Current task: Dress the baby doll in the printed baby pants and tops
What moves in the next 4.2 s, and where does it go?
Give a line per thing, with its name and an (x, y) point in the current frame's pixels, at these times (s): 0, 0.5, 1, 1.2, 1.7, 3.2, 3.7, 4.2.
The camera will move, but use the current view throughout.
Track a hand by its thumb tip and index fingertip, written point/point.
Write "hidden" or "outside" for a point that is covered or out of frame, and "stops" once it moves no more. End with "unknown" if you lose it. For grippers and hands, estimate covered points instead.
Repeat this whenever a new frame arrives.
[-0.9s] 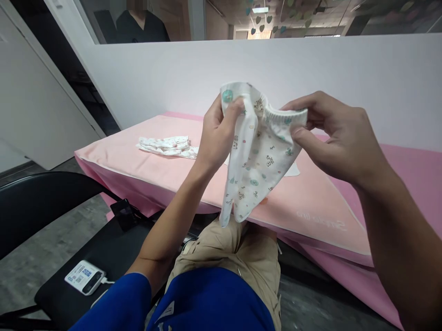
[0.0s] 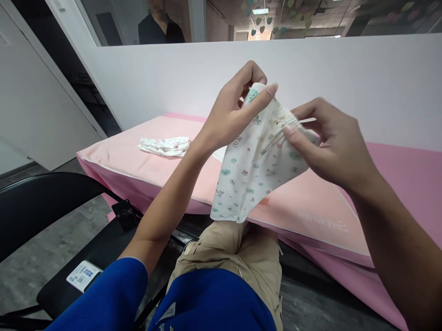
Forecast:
white printed baby pants: (257, 156) (275, 158) (274, 158) (279, 148) (260, 177) (275, 193) (273, 169) (263, 165)
left hand: (287, 84)/(265, 95) (288, 37)/(272, 53) (305, 61)/(304, 91) (307, 76)/(288, 111) (303, 108)/(290, 127) (260, 166)/(266, 160) (260, 154)/(267, 153) (252, 149)/(256, 149)
right hand: (285, 129)/(289, 128) (325, 108)/(327, 109) (277, 177)/(266, 157) (285, 143)/(285, 124) (247, 209)/(230, 186) (273, 199)/(254, 186) (277, 172)/(275, 173) unknown

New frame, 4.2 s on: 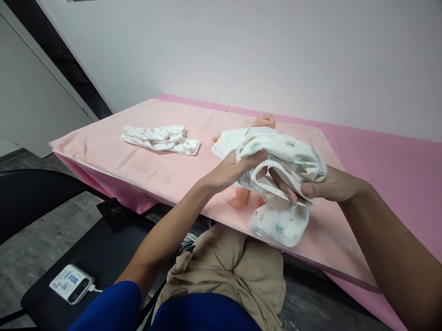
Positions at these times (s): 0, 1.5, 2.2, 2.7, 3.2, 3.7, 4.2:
white printed baby pants: (282, 179) (261, 206) (250, 209) (257, 192) (257, 195) (263, 197) (264, 191)
left hand: (268, 156)/(271, 152) (238, 185)/(239, 181) (235, 193)/(239, 193) (235, 181)/(235, 177) (248, 176)/(246, 168) (280, 173)/(275, 179) (271, 154)/(273, 156)

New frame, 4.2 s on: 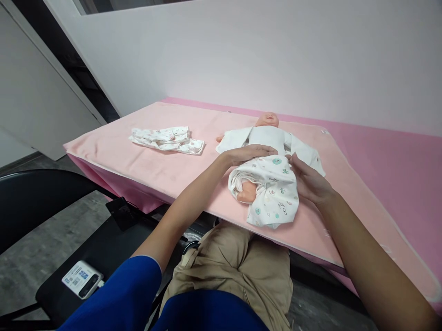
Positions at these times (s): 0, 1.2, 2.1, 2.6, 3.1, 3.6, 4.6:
white printed baby pants: (268, 188) (271, 191) (269, 200) (276, 191) (275, 189) (276, 187) (279, 182)
left hand: (274, 151)/(277, 153) (279, 158)/(280, 159) (265, 185)/(271, 189) (268, 182)/(271, 187) (266, 183)/(269, 186) (278, 169)/(280, 171) (281, 167)/(283, 174)
right hand: (289, 154)/(271, 156) (284, 162)/(275, 157) (278, 196)/(265, 195) (290, 171)/(271, 177) (290, 168)/(272, 174) (289, 180)/(276, 182) (294, 173)/(275, 175)

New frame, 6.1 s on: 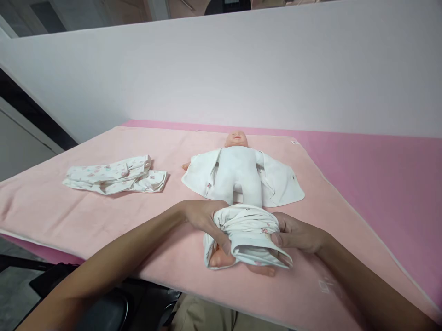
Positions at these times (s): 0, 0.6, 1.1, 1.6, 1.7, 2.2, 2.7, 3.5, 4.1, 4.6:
white printed baby pants: (247, 234) (245, 228) (257, 264) (259, 272) (258, 272) (250, 244) (249, 239) (243, 252) (243, 242) (241, 233)
left hand: (228, 259)/(233, 247) (248, 244)/(255, 219) (250, 256)/(248, 236) (249, 271)/(250, 241) (250, 272)/(250, 239) (246, 253)/(247, 225) (249, 236)/(255, 218) (230, 244)/(228, 226) (220, 215)/(214, 222) (211, 196)/(214, 208)
right hand: (271, 240)/(275, 254) (258, 226)/(262, 220) (276, 271)/(277, 262) (269, 284)/(269, 266) (267, 285)/(267, 263) (268, 256)/(267, 237) (270, 232)/(254, 216) (254, 238)/(256, 235) (254, 202)/(261, 211) (257, 196)/(261, 203)

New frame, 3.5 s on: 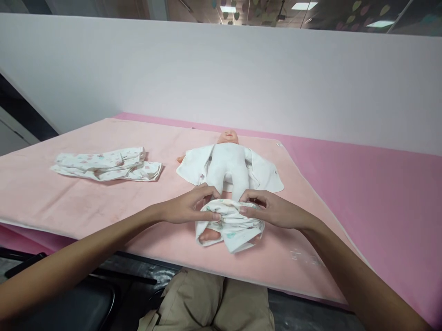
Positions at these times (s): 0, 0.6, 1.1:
white printed baby pants: (231, 223) (232, 219) (230, 212)
left hand: (221, 217)/(219, 206) (213, 196)/(207, 204) (206, 180)/(207, 192)
right hand: (241, 210)/(242, 212) (242, 186)/(248, 195) (245, 183)/(248, 189)

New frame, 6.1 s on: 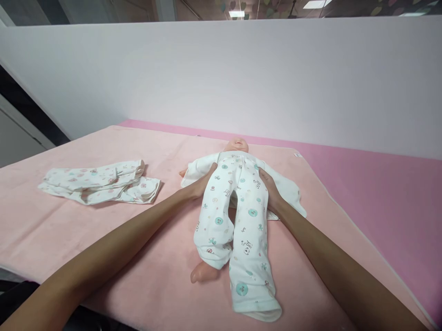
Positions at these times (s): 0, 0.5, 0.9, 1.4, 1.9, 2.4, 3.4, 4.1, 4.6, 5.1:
white printed baby pants: (239, 213) (240, 216) (239, 211) (234, 206) (232, 207) (229, 226) (235, 230) (228, 224) (228, 242) (231, 229)
right hand: (253, 170)/(249, 173) (255, 160)/(255, 171) (255, 163)/(258, 160) (227, 273)/(222, 271) (225, 270)/(220, 276) (219, 300)/(217, 306) outside (222, 302)/(218, 308) (259, 200)/(262, 200) (240, 161)/(247, 163)

